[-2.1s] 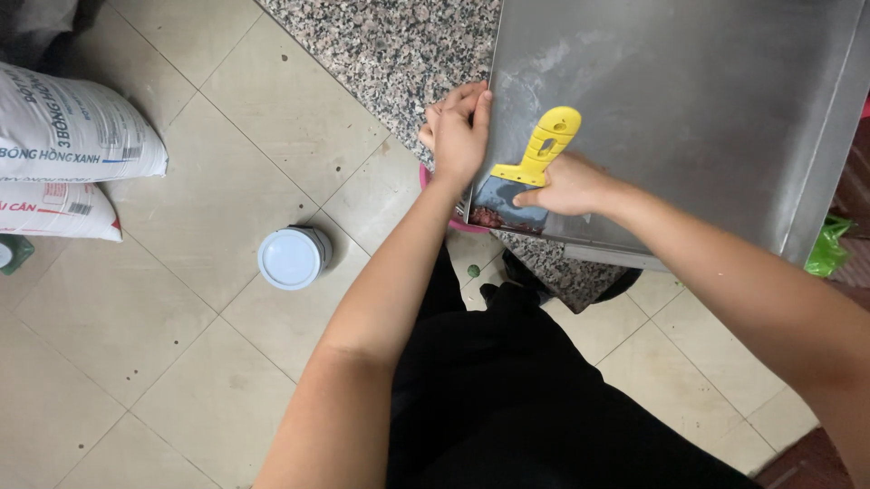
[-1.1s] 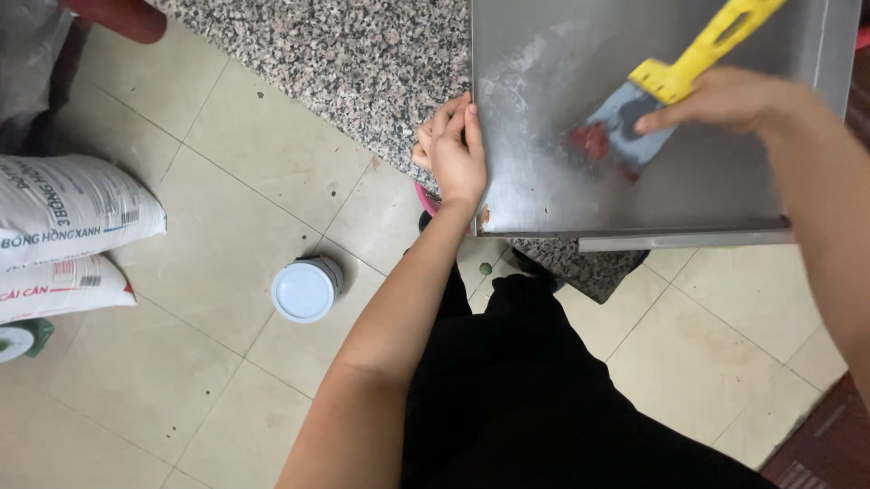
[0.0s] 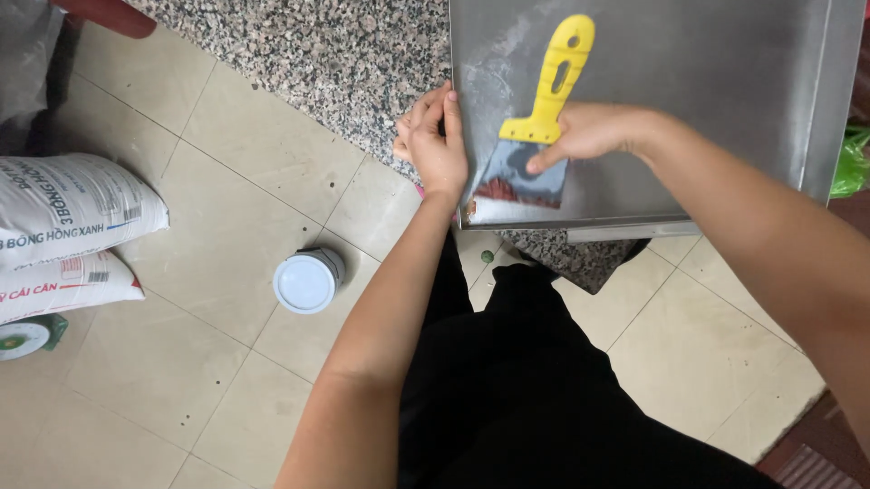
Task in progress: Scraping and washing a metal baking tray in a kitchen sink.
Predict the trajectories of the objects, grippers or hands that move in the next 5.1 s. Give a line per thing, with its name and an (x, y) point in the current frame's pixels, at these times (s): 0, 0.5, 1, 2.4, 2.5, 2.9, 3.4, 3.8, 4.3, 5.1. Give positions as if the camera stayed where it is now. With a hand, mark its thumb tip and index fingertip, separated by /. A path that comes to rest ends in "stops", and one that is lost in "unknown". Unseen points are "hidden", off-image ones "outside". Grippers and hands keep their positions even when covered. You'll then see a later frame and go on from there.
metal baking tray: (639, 68) (637, 67) (641, 68) (639, 69) (644, 68) (633, 71) (636, 84) (615, 83) (611, 50) (611, 50)
yellow-handled metal scraper: (537, 126) (505, 165) (530, 117) (517, 155) (533, 134) (501, 164) (526, 156) (684, 235) (706, 476) (565, 269)
left hand: (453, 96)/(452, 86) (455, 96)/(453, 84) (453, 97)/(451, 85) (454, 97)/(452, 85) (452, 97)/(451, 85) (449, 95)/(448, 81) (450, 95)/(446, 83) (454, 95)/(449, 84) (626, 357)/(642, 356) (647, 264)/(643, 257)
right hand: (531, 177)/(513, 139) (509, 199)/(496, 171) (523, 161)/(512, 146) (519, 193)/(498, 169) (535, 182)/(516, 154) (504, 196)/(493, 174) (536, 198)/(551, 181) (657, 241)/(636, 232) (696, 470)/(686, 454) (566, 284)/(587, 259)

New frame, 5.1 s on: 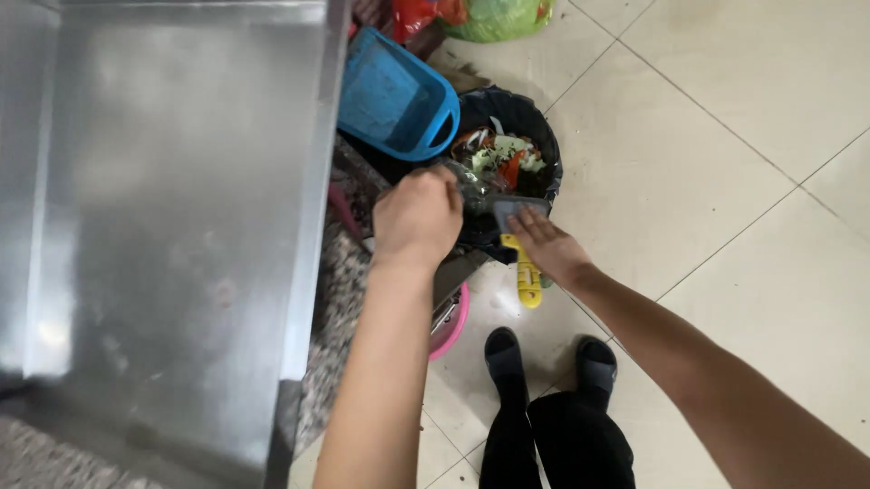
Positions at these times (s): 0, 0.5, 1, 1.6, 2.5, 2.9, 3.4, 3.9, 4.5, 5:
metal baking tray: (163, 217) (163, 217) (163, 217) (163, 217) (163, 217) (163, 217) (176, 242) (121, 322) outside hidden
yellow-handled metal scraper: (522, 244) (523, 260) (589, 275) (668, 282) (472, 339) (650, 305) outside outside outside hidden
left hand: (456, 191)/(452, 191) (450, 198)/(448, 199) (448, 199)/(440, 200) (449, 187)/(442, 186) (384, 286)/(387, 288) (361, 302)/(360, 275) (314, 253)/(323, 257) (205, 384)/(217, 348) outside unknown
right hand: (547, 245)/(512, 213) (526, 257)/(510, 235) (601, 283)/(585, 251) (646, 283)/(634, 268) (436, 360)/(437, 367) (627, 314)/(632, 312) outside outside outside unknown

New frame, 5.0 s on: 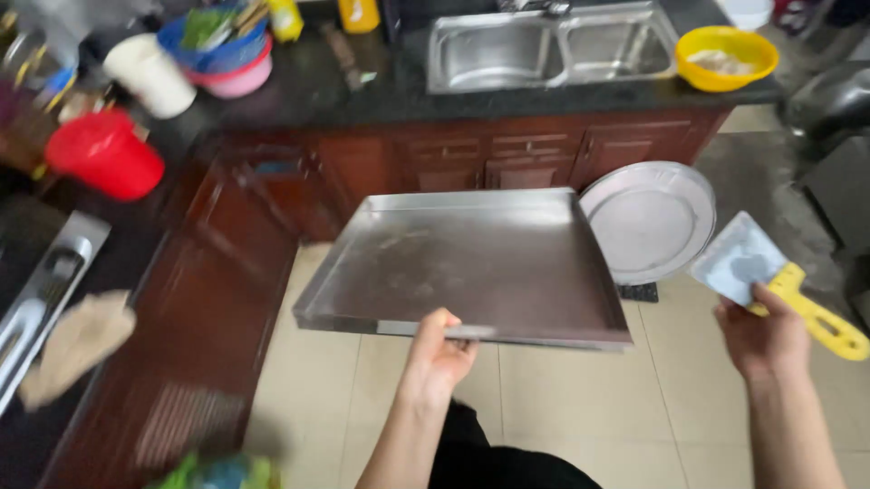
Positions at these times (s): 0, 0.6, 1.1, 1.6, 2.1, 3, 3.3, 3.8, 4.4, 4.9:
metal baking tray: (462, 265) (517, 135) (512, 72) (498, 55) (499, 60) (498, 52) stops
yellow-handled metal scraper: (780, 287) (641, 115) (608, 68) (584, 59) (578, 59) (578, 17) (582, 38) (584, 35) (585, 26) (572, 28)
brownish soapy scrubbing cloth: (720, 62) (720, 62) (720, 62) (720, 62) (720, 62) (720, 62) (702, 63) (697, 43) (600, 26) (592, 42)
left hand: (454, 319)/(447, 320) (470, 125)/(472, 127) (454, 62)/(452, 65) (444, 59)/(443, 63) (445, 70)/(443, 73) (584, 17)/(591, 25) (587, 38)/(586, 50) (584, 31)/(588, 46) (587, 26)/(576, 37) (575, 26)/(570, 40)
right hand: (757, 288)/(751, 280) (630, 125)/(629, 125) (597, 72)/(594, 74) (573, 61)/(571, 64) (568, 61)/(567, 65) (588, 24)/(586, 10) (686, 45)/(704, 26) (688, 18)/(700, 20) outside/(598, 10) (600, 11)/(598, 22)

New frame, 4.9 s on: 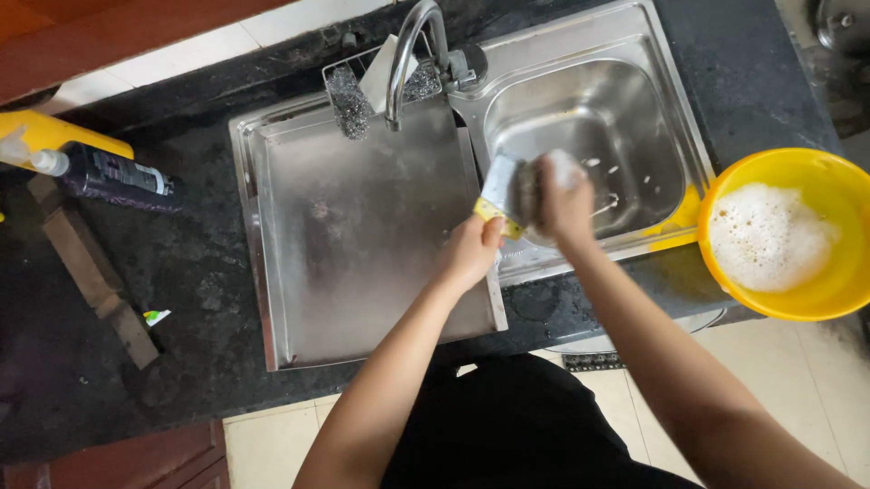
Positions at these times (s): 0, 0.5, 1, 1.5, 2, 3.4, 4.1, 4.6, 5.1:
metal baking tray: (374, 234) (374, 234) (374, 234) (374, 234) (374, 234) (360, 233) (355, 222) stops
yellow-handled metal scraper: (495, 217) (464, 226) (476, 241) (300, 315) (218, 304) stops
brownish soapy scrubbing cloth: (538, 187) (576, 173) (508, 170) (461, 184) (398, 267) (345, 302) (300, 206) (289, 146) (331, 236)
left hand: (502, 218)/(495, 230) (463, 241)/(458, 209) (467, 266)/(466, 235) (305, 333)/(273, 320) (220, 322)/(199, 311) (267, 301)/(255, 288) (261, 301)/(253, 289) (255, 301)/(245, 289) (263, 299)/(250, 290)
right hand: (548, 162)/(546, 167) (599, 134)/(572, 147) (503, 161)/(513, 145) (437, 147)/(436, 159) (382, 297)/(373, 270) (318, 320)/(300, 304) (267, 222)/(265, 198) (276, 170)/(263, 141) (301, 264)/(287, 229)

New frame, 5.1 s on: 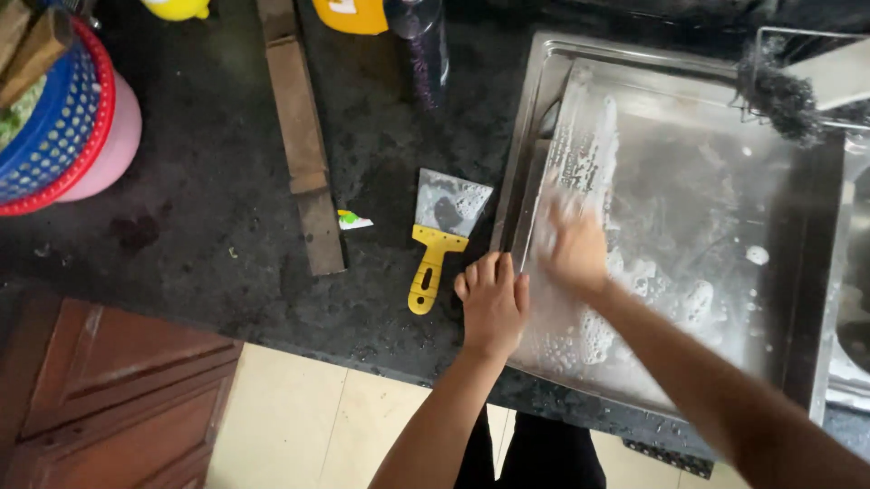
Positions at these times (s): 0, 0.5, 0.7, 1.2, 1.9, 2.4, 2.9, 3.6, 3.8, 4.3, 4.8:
metal baking tray: (676, 234) (671, 249) (674, 251) (671, 243) (668, 239) (674, 242) (674, 244) (676, 245) (671, 252) (663, 252) (663, 252)
brownish soapy scrubbing cloth: (564, 224) (682, 134) (785, 163) (677, 140) (635, 195) (620, 260) (631, 241) (631, 318) (745, 334) outside outside
left hand: (526, 277)/(506, 256) (524, 280)/(506, 261) (526, 283)/(509, 262) (527, 283)/(510, 262) (525, 280)/(507, 259) (526, 283)/(508, 264) (528, 280)/(509, 265) (530, 281)/(513, 270) (534, 284)/(519, 271) (602, 320)/(601, 288) (774, 395)/(797, 373)
right hand: (545, 247)/(552, 199) (667, 142)/(696, 109) (755, 150)/(785, 156) (680, 135)/(721, 121) (641, 212)/(651, 171) (622, 288)/(640, 242) (638, 248)/(635, 212) (623, 335)/(617, 314) (757, 311)/(727, 312) outside outside

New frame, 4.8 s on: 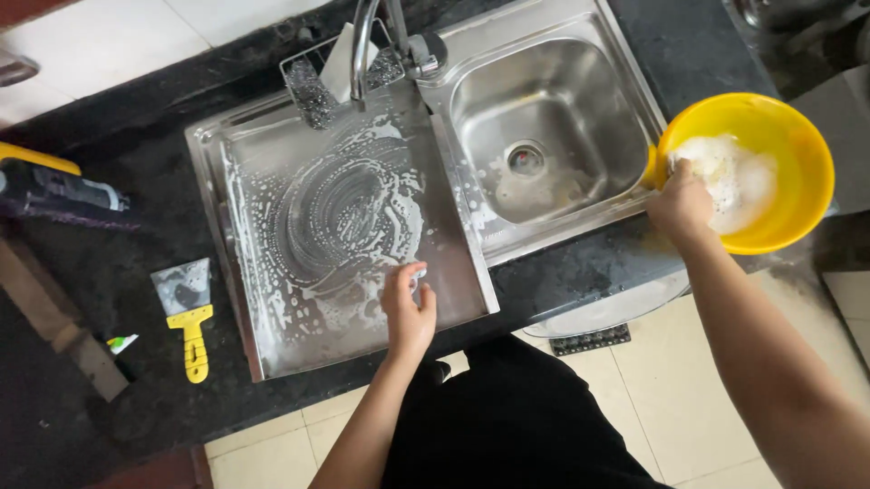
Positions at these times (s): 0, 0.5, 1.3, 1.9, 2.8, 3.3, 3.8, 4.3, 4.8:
metal baking tray: (351, 231) (351, 231) (351, 231) (351, 231) (351, 231) (351, 231) (350, 225) (325, 230) (310, 228)
brownish soapy scrubbing cloth: (687, 174) (456, 258) (368, 245) (458, 209) (705, 190) (677, 159) (370, 273) (335, 229) (298, 305)
yellow plastic bowl: (745, 173) (475, 198) (419, 233) (500, 225) (690, 213) (711, 207) stops
left hand: (425, 287)/(422, 265) (413, 235)/(413, 218) (335, 291)/(340, 274) (410, 263)/(409, 241) (651, 221)/(632, 210) (377, 258)/(380, 247) (269, 299)/(236, 279) (255, 302)/(228, 285) (249, 303)/(224, 285)
right hand: (656, 195)/(678, 171) (471, 277)/(459, 257) (375, 235)/(372, 221) (450, 194)/(469, 197) (674, 231)/(706, 166) (685, 122)/(676, 129) (375, 286)/(359, 269) (330, 236)/(339, 212) (309, 309)/(294, 321)

